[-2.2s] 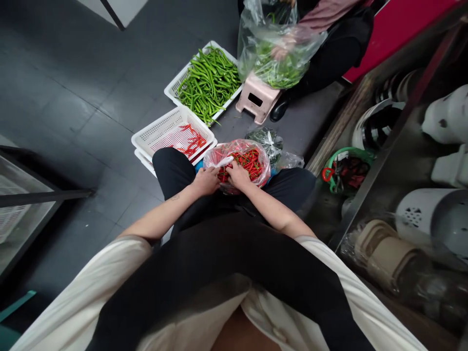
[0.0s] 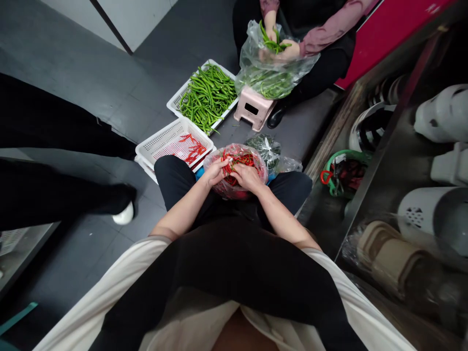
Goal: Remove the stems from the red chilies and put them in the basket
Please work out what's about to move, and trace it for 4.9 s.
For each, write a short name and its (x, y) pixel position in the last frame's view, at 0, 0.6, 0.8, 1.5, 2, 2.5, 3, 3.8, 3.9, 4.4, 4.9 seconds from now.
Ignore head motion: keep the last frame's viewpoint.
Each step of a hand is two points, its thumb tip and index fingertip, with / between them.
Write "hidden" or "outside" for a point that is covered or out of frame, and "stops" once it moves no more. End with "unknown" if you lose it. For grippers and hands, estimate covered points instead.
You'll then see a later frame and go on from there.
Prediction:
handful of red chilies: (224, 162) (227, 169) (227, 168) (231, 170) (230, 174) (227, 167) (228, 173) (223, 176) (222, 172) (226, 172) (228, 164)
red chilies with stems: hidden hidden hidden hidden hidden (239, 166) (243, 168) (260, 152) (258, 153) (241, 168) (238, 168)
left hand: (231, 161)/(232, 159) (232, 173)/(240, 161) (233, 174)/(239, 158) (235, 175)/(238, 157) (238, 170)/(236, 169) (230, 155)/(233, 157) (236, 164)/(237, 165) (236, 174)/(234, 172) (236, 169)/(233, 168) (238, 161)/(234, 164) (238, 164)/(232, 166)
right hand: (231, 174)/(230, 175) (232, 166)/(234, 168) (233, 167)/(235, 169) (238, 166)/(243, 170) (240, 160)/(241, 163) (236, 161)/(236, 171) (234, 171)/(241, 176) (247, 152)/(251, 156) (245, 153)/(249, 157) (233, 169)/(236, 173) (234, 170)/(235, 175)

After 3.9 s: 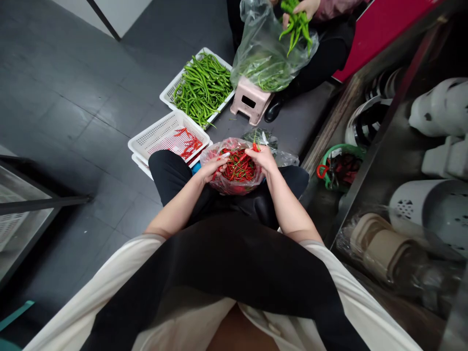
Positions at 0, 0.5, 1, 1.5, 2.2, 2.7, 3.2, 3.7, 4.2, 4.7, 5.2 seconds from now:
handful of red chilies: (219, 167) (223, 168) (225, 158) (229, 158) (223, 162) (214, 157) hidden hidden hidden hidden hidden
red chilies with stems: (255, 147) (238, 163) (236, 163) (237, 165) (239, 165) hidden hidden hidden hidden hidden hidden
left hand: (233, 164)/(230, 163) (236, 156)/(231, 159) (235, 159)/(229, 161) (237, 162)/(233, 161) (237, 167)/(228, 167) (221, 147)/(216, 155) (163, 137)/(154, 128) (219, 170)/(221, 169) (240, 160)/(239, 163) (235, 159)/(235, 156) (237, 168)/(238, 156)
right hand: (243, 148)/(247, 151) (231, 163)/(234, 168) (231, 165)/(232, 171) (233, 167)/(234, 167) (236, 167)/(237, 165) (228, 166)/(231, 147) (236, 161)/(239, 157) (228, 164)/(225, 157) (236, 170)/(235, 161) (235, 162)/(239, 165) (237, 158)/(241, 162)

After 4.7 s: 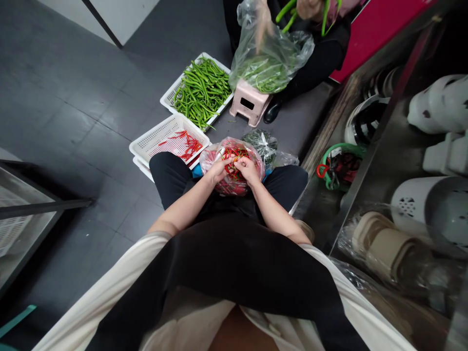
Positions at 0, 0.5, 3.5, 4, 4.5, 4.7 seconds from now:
left hand: (234, 159)/(234, 156) (236, 168)/(237, 156) (231, 163)/(229, 160) (230, 158)/(228, 157) (237, 168)/(233, 164) (237, 168)/(235, 165)
right hand: (234, 162)/(238, 165) (236, 158)/(240, 162) (228, 159)/(229, 160) (236, 157)/(238, 159) (237, 154)/(243, 162) (235, 154)/(242, 161)

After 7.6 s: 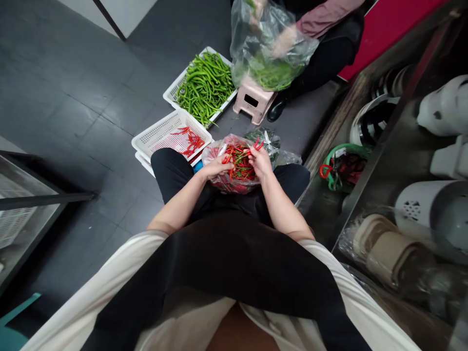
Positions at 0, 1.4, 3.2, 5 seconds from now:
red chilies with stems: (257, 146) (236, 168) (233, 152) hidden
left hand: (235, 166)/(232, 161) (235, 151)/(228, 156) unknown
right hand: (245, 147)/(249, 150) (231, 170)/(235, 173) (234, 151)/(234, 155) (231, 154)/(231, 149)

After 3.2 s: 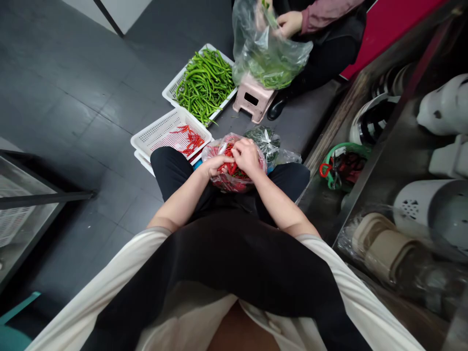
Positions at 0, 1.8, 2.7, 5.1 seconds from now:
right hand: (236, 150)/(235, 154) (232, 153)/(232, 148) (243, 164)/(244, 161) (237, 160)/(242, 161)

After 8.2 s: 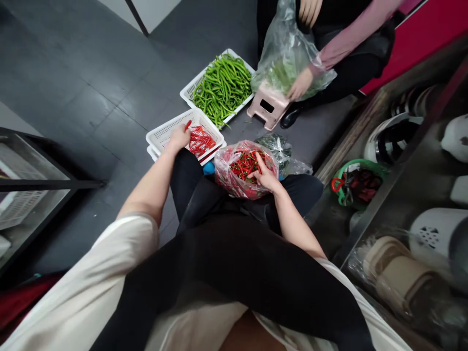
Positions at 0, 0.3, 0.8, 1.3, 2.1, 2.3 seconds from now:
left hand: (194, 131)/(192, 129) (192, 135)/(183, 124) (248, 174)/(249, 176) (251, 166)/(247, 169) (251, 173)/(249, 171) (256, 167)/(260, 155)
right hand: (255, 175)/(258, 154) (253, 171)/(257, 154) (246, 175)/(255, 153) (247, 176)/(249, 158) (246, 180)/(245, 183) (256, 181)/(253, 184)

